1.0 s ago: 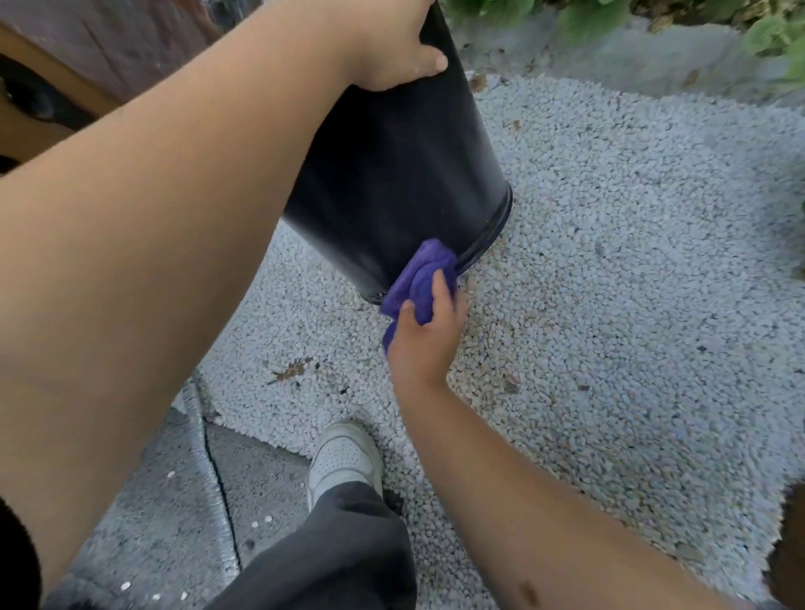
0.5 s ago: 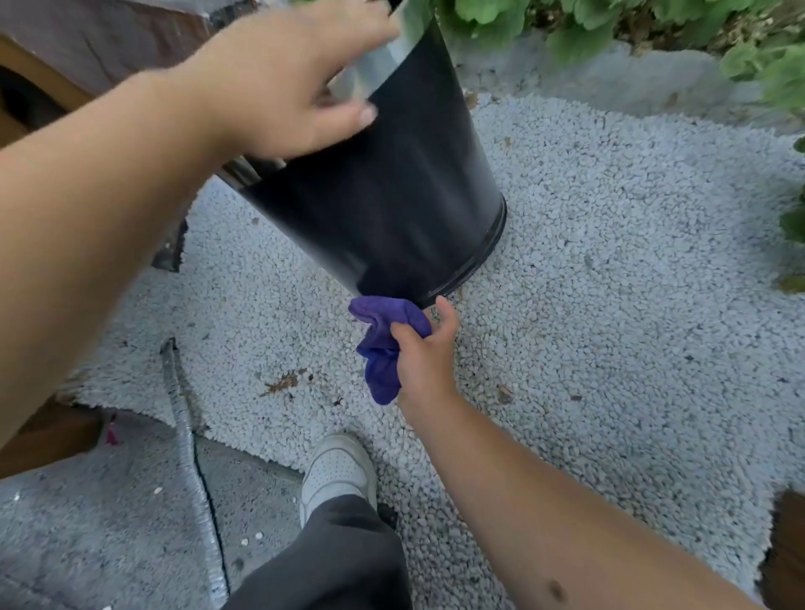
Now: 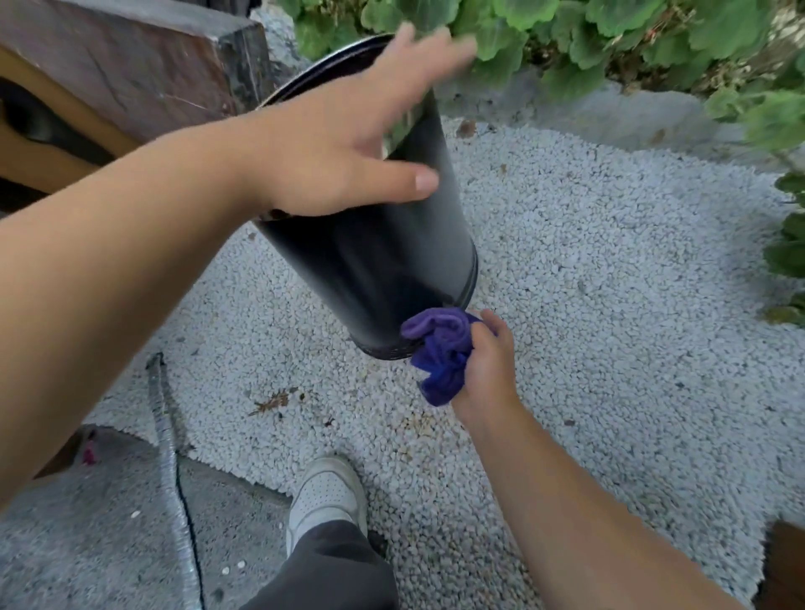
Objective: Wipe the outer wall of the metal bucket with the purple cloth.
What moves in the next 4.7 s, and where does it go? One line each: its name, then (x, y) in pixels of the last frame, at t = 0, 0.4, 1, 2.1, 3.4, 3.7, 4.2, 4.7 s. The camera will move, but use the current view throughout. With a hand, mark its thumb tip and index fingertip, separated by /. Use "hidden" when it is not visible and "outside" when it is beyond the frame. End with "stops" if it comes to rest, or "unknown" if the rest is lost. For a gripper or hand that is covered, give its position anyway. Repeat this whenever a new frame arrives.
black metal bucket: (377, 224) (354, 180) (371, 184) (405, 214) (399, 200) (418, 194) (426, 192) (430, 175)
purple cloth: (441, 351) (529, 254) (413, 313) (441, 370) (510, 294) (427, 329) (438, 353) (388, 358)
left hand: (428, 182)/(451, 67) (390, 116)/(379, 80) (415, 113)/(411, 59) (383, 237)/(431, 165) (497, 122)/(488, 68) (513, 82)/(490, 28) (451, 170)/(476, 80) (539, 203)/(566, 116)
right hand: (464, 334)/(474, 312) (548, 252)/(547, 230) (396, 338)/(422, 311) (451, 345)/(454, 338) (511, 279)/(532, 257) (414, 338)/(434, 317) (438, 328)/(459, 307) (372, 318)/(379, 311)

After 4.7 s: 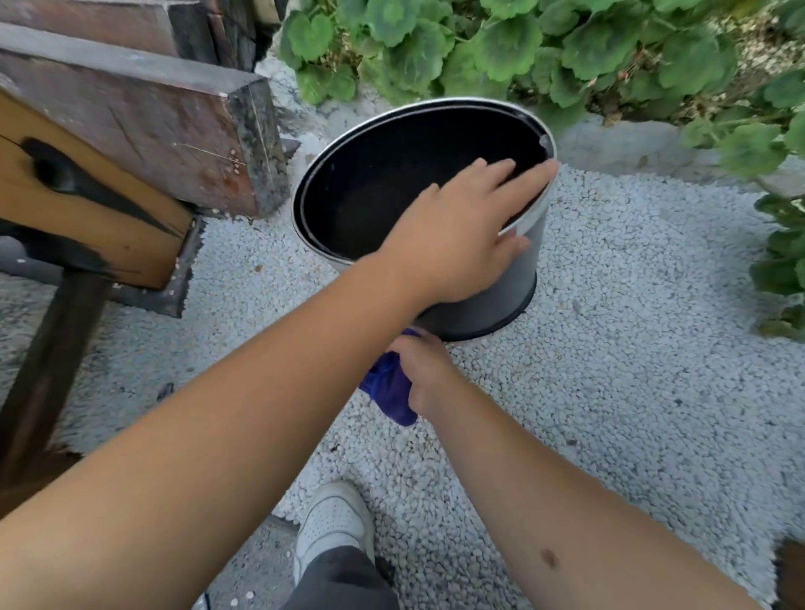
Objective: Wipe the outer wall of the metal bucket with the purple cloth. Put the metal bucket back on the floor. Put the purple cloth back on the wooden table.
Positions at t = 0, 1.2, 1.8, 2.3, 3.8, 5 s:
black metal bucket: (425, 208) (378, 200) (353, 202) (342, 188) stops
purple cloth: (390, 384) (532, 242) (480, 244) (497, 304) hidden hidden
left hand: (524, 239)/(543, 160) (265, 234)/(274, 207) (228, 214)/(254, 209) (484, 312)/(467, 268) unknown
right hand: (374, 345)/(380, 338) (516, 232)/(475, 161) (463, 235)/(435, 164) (485, 315)/(452, 275) unknown

